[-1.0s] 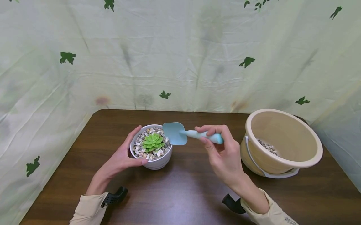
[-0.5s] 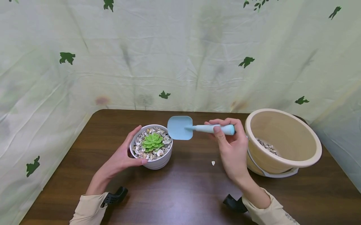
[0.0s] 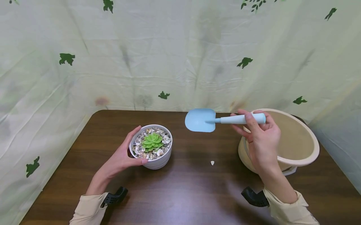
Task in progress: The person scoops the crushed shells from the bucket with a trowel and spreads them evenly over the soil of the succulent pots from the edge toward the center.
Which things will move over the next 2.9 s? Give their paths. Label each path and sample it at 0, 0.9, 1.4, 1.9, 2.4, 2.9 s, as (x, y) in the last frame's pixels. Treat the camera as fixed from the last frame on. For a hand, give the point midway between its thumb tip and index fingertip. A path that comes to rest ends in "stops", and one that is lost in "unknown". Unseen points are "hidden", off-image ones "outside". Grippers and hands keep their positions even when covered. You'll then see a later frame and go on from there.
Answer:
light blue trowel: (222, 120) (286, 105) (294, 117) (277, 132) (268, 139) hidden
right hand: (242, 115) (318, 96) (315, 94) (279, 109) (265, 117) unknown

